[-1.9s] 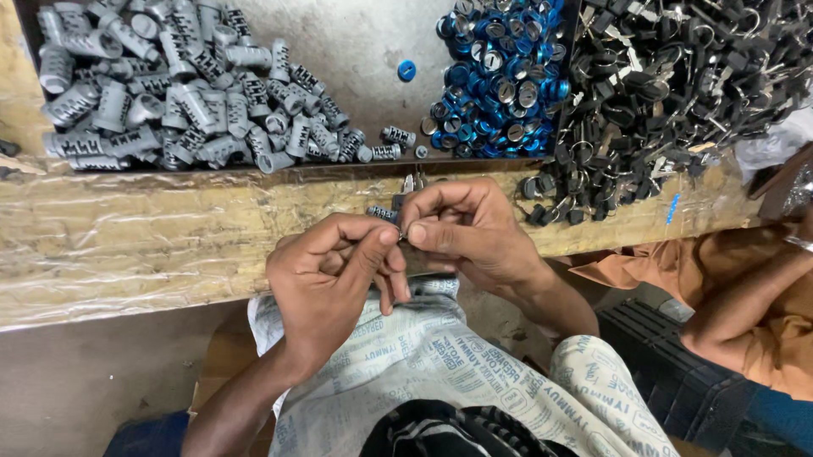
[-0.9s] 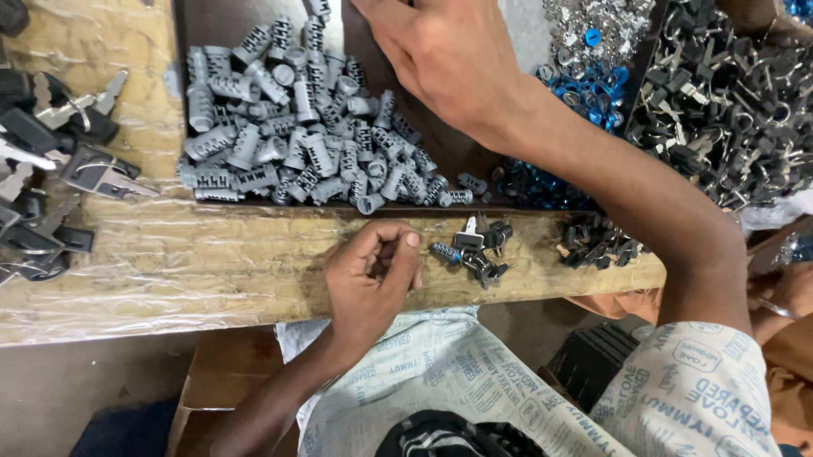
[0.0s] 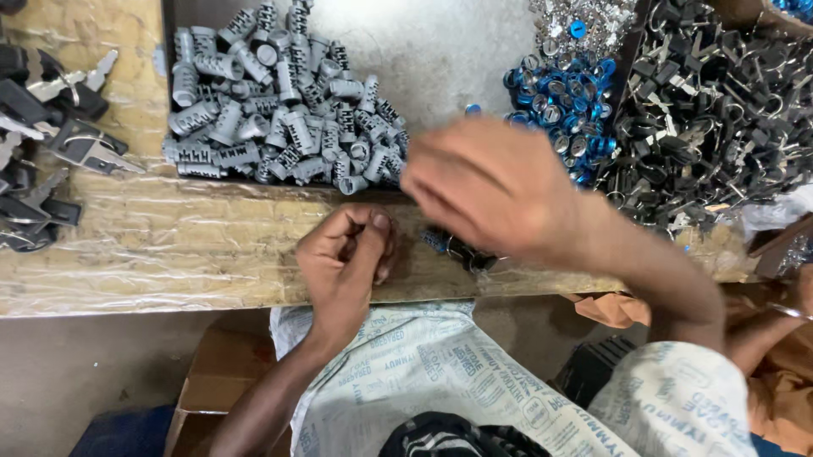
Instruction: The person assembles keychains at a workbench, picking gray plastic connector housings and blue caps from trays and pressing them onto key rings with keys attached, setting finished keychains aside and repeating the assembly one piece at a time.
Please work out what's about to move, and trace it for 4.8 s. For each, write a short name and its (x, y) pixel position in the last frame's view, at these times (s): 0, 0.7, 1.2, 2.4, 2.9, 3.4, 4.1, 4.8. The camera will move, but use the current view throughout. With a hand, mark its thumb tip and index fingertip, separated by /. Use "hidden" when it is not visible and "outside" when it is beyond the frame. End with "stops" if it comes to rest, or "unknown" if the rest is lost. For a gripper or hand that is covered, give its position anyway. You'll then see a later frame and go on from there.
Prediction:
gray plastic cylinder housing: (458, 172) (458, 172) (458, 172) (432, 260) (427, 257) (415, 243) (423, 248) (402, 254)
round blue cap: (473, 110) (473, 110) (473, 110) (473, 110) (473, 110) (473, 110) (434, 238) (452, 308)
left hand: (381, 219)/(392, 227) (413, 270)/(426, 264) (404, 234)/(411, 232) (412, 251)/(418, 264) (417, 255)/(412, 253) (408, 234)/(408, 228) (418, 249)/(416, 238) (458, 299)/(465, 291)
right hand: (409, 172)/(411, 156) (438, 278)/(464, 274) (449, 218)/(451, 203) (437, 268)/(441, 245) (431, 271)/(439, 250) (472, 166)/(491, 154) (442, 240)/(448, 230) (440, 316)/(454, 306)

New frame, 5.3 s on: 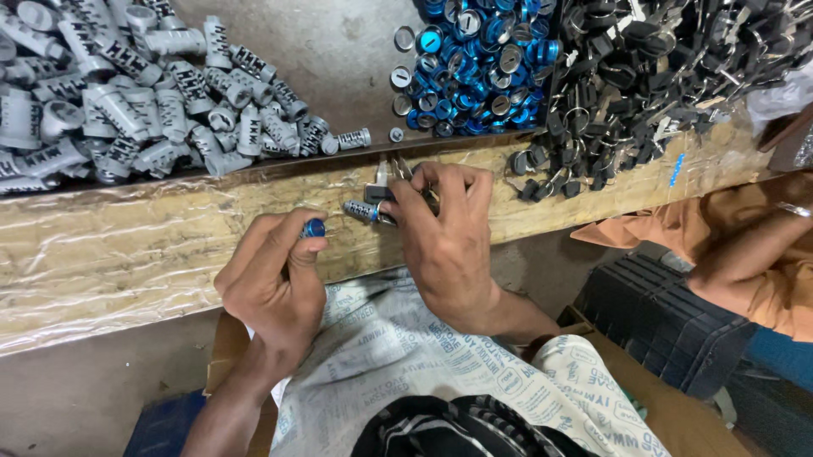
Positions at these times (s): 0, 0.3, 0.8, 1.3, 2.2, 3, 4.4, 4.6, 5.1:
gray plastic cylinder housing: (311, 232) (316, 218) (323, 213) (345, 222) (384, 236) stops
round blue cap: (314, 228) (320, 214) (327, 210) (374, 201) (387, 228) stops
bunch of black keys with gray cylinder: (391, 198) (396, 214) (390, 205) (381, 190) (313, 200) (302, 212) stops
left hand: (320, 222)/(313, 209) (329, 215)/(330, 199) (338, 215)/(338, 196) (363, 213)/(375, 190) (351, 219)/(343, 191) (296, 183)/(290, 182) (339, 212)/(338, 214) (333, 208)/(333, 212) (316, 197)/(319, 203)
right hand: (385, 211)/(389, 180) (407, 234)/(415, 215) (417, 229)/(376, 209) (391, 196)/(381, 187) (364, 167)/(368, 159) outside (372, 198)/(365, 207) (365, 194)/(357, 206) (288, 67)/(280, 64)

